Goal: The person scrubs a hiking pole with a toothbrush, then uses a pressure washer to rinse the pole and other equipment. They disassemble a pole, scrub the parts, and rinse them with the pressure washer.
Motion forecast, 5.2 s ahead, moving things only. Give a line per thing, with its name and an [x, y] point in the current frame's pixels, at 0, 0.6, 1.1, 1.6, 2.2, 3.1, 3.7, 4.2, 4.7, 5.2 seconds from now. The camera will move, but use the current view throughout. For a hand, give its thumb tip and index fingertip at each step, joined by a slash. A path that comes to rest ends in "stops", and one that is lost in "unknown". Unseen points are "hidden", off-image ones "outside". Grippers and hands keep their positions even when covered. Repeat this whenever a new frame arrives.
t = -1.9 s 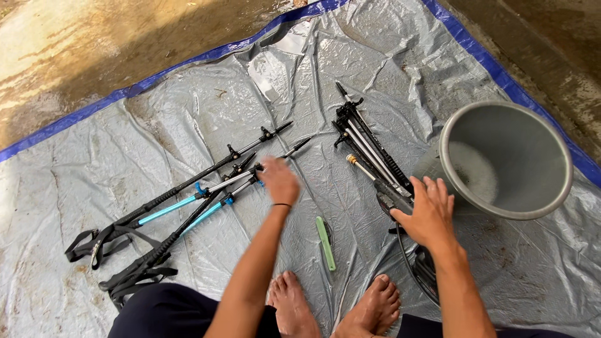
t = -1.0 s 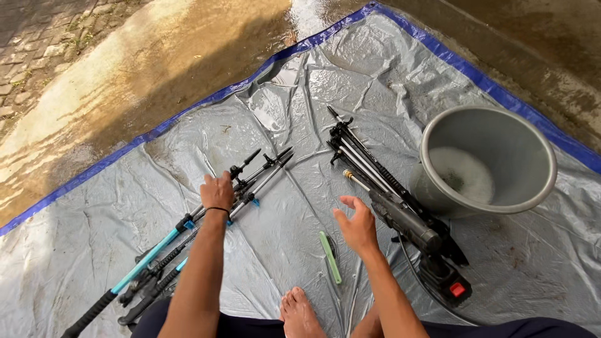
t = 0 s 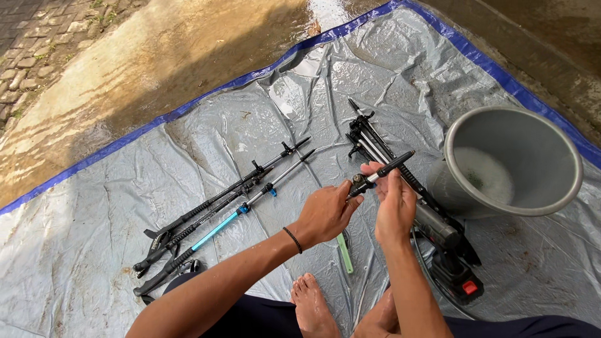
blue and silver hiking pole: [315, 216] [252, 218] [239, 224] stops
black hiking pole with handle: [202, 221] [202, 221] [207, 208] [187, 201] [337, 195] [327, 205] [308, 210] [312, 206] [314, 214] [325, 214]
left hand: [362, 199]/[350, 195] [318, 179]/[312, 177] [242, 190]/[238, 191] [217, 170]/[207, 169] [350, 199]/[336, 192] [354, 199]/[361, 210] [352, 189]/[355, 221] [349, 186]/[349, 199] [350, 191]/[336, 204] [344, 189]/[333, 202]
right hand: [395, 172]/[373, 164] [361, 180]/[368, 168] [365, 180]/[369, 173] [375, 176]/[374, 170] [401, 164]/[384, 160] [353, 190]/[354, 179] [362, 212]/[349, 192] [356, 196]/[351, 185] [355, 194]/[344, 182] [356, 197]/[345, 184]

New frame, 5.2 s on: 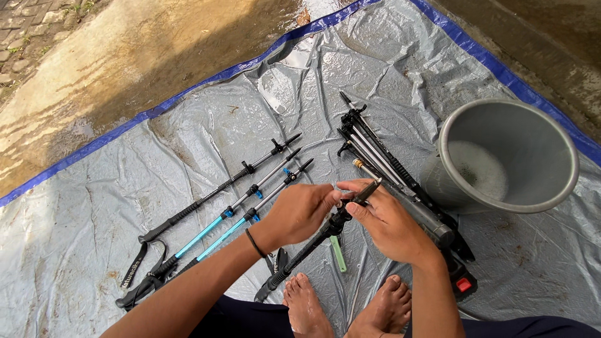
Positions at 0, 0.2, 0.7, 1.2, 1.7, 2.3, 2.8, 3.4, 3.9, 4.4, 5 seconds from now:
black hiking pole with handle: [316, 240] [319, 238] [319, 238] [323, 230] [331, 234] [315, 233] [317, 230] [313, 232] [317, 234] [308, 239] [298, 245]
left hand: [338, 194]/[326, 207] [324, 217]/[330, 220] [331, 213]/[335, 212] [337, 203]/[344, 216] [341, 203]/[358, 213] [324, 190]/[331, 222] [329, 197]/[329, 198] [325, 198]/[320, 204] [337, 215]/[338, 203] [350, 216]/[344, 222] [353, 227]/[339, 233]
right hand: [351, 203]/[339, 188] [352, 201]/[340, 188] [347, 205]/[353, 184] [338, 209]/[355, 225] [349, 221]/[336, 198] [350, 220]/[329, 205] [333, 198]/[330, 188] [328, 204]/[324, 190] [359, 191]/[349, 213] [345, 187]/[343, 187] [428, 165]/[426, 162]

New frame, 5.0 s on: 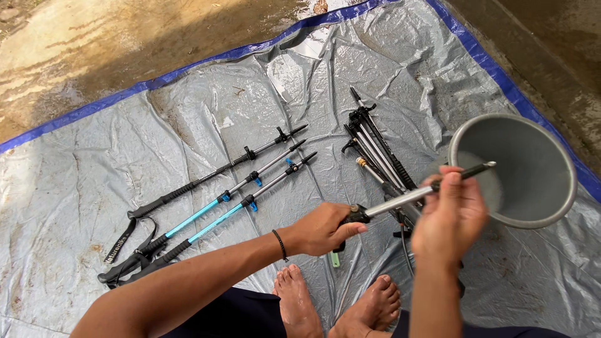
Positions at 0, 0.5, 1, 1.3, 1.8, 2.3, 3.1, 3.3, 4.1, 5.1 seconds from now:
black hiking pole with handle: [305, 239] [287, 245] [289, 245] [281, 247] [278, 246] [254, 244] [265, 248] [245, 234] [268, 210] [280, 235]
silver pole section with black tip: [423, 192] [502, 211] [553, 182] [537, 184] [556, 168] [540, 190] [529, 206] [578, 230] [320, 230] [343, 246]
left hand: [365, 227]/[347, 231] [361, 240]/[342, 241] [362, 232]/[338, 235] [357, 237]/[333, 244] [362, 232]/[336, 235] [363, 228]/[334, 235] [353, 242]/[322, 259] [318, 210]/[296, 227] [356, 167]/[340, 170] [338, 218]/[330, 214]
right hand: [449, 173]/[446, 170] [564, 204]/[507, 213] [436, 185]/[410, 208] [489, 182]/[474, 207] [400, 182]/[411, 204] [436, 188]/[455, 207] [511, 203]/[509, 220] [568, 217]/[555, 238] [318, 239]/[318, 243] [409, 189]/[394, 187]

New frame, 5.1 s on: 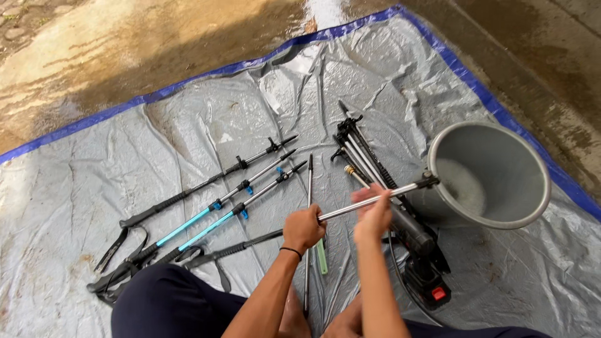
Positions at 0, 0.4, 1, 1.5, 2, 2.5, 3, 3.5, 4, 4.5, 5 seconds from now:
black hiking pole with handle: [268, 237] [262, 236] [295, 243] [290, 233] [278, 220] [294, 232] [296, 230] [285, 214] [284, 208] [262, 208] [252, 208]
silver pole section with black tip: [309, 230] [309, 230] [309, 230] [309, 230] [309, 230] [309, 230] [309, 230] [309, 230] [309, 230] [317, 201] [309, 214]
silver pole section with black clamp: [376, 199] [444, 192] [486, 134] [493, 173] [510, 153] [311, 199] [333, 198] [328, 202] [290, 217] [273, 220] [273, 220]
left hand: [324, 219]/[316, 215] [330, 225]/[322, 221] [373, 227]/[362, 229] [382, 225]/[374, 216] [313, 196]/[303, 195] [303, 222]/[289, 209] [309, 241]/[296, 237] [299, 216]/[296, 215] [294, 207]/[288, 210] [273, 206]/[265, 210] [313, 223]/[302, 216]
right hand: [389, 188]/[375, 187] [445, 186]/[421, 193] [436, 176]/[396, 192] [462, 189]/[419, 198] [491, 179]/[445, 194] [313, 223]/[306, 241] [331, 223]/[320, 242] [324, 225]/[314, 242] [281, 242]/[290, 243] [304, 259]/[313, 264] [313, 250]/[320, 253]

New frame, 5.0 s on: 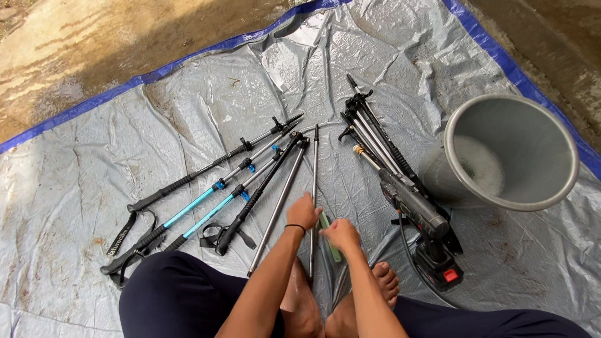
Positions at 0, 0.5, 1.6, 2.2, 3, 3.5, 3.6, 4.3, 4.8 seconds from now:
silver pole section with black tip: [314, 202] [330, 228] [315, 172] [277, 213] [271, 213] [270, 211] stops
black cordless pressure washer: [415, 205] [415, 205] [415, 205] [405, 201] [363, 208] stops
left hand: [319, 206]/[308, 199] [332, 218]/[327, 216] [321, 136]/[324, 153] [296, 191]/[295, 193] [293, 200]/[293, 204] [293, 199]/[288, 203] [293, 199]/[288, 203] [294, 200]/[287, 205] [288, 198]/[285, 202]
right hand: [319, 234]/[327, 237] [329, 233]/[336, 229] [460, 237]/[466, 213] [405, 210]/[423, 192] [386, 231]/[380, 196] [397, 232]/[391, 197] [396, 233]/[391, 198] [393, 234]/[390, 199] [390, 234]/[388, 199]

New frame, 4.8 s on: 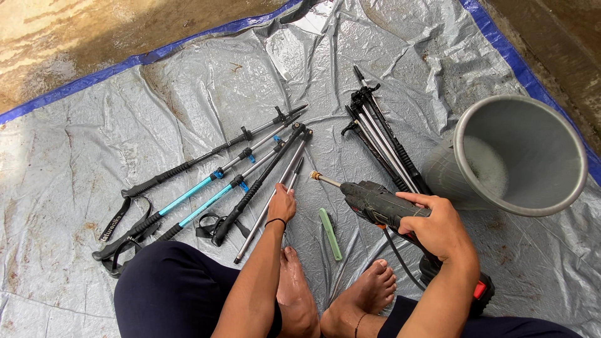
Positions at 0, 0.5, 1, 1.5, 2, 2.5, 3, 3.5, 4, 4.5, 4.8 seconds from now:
silver pole section with black tip: [280, 207] [278, 210] [274, 213] [272, 217] [270, 220] [273, 219] [285, 162] [286, 147] [286, 206] [283, 217] [280, 221]
black cordless pressure washer: [389, 209] [387, 210] [386, 207] [387, 207] [391, 208] [390, 210] [410, 217] [410, 205] [415, 210] [414, 205] [412, 205]
left hand: [291, 191]/[288, 195] [285, 188]/[286, 199] [283, 188]/[282, 195] [288, 190]/[285, 198] [292, 191]/[285, 197] [290, 189]/[290, 201] [292, 128]/[298, 126] [299, 125]/[301, 124] [301, 193]/[299, 194] [301, 202]/[297, 204] [298, 206]/[290, 202]
right hand: [400, 234]/[398, 198] [401, 233]/[398, 195] [397, 232]/[394, 194] [399, 232]/[396, 195] [401, 232]/[400, 197] [401, 235]/[398, 199] [433, 255]/[419, 204] [427, 232]/[422, 191] [433, 234]/[428, 200] [426, 233]/[431, 208] [423, 198]/[455, 187]

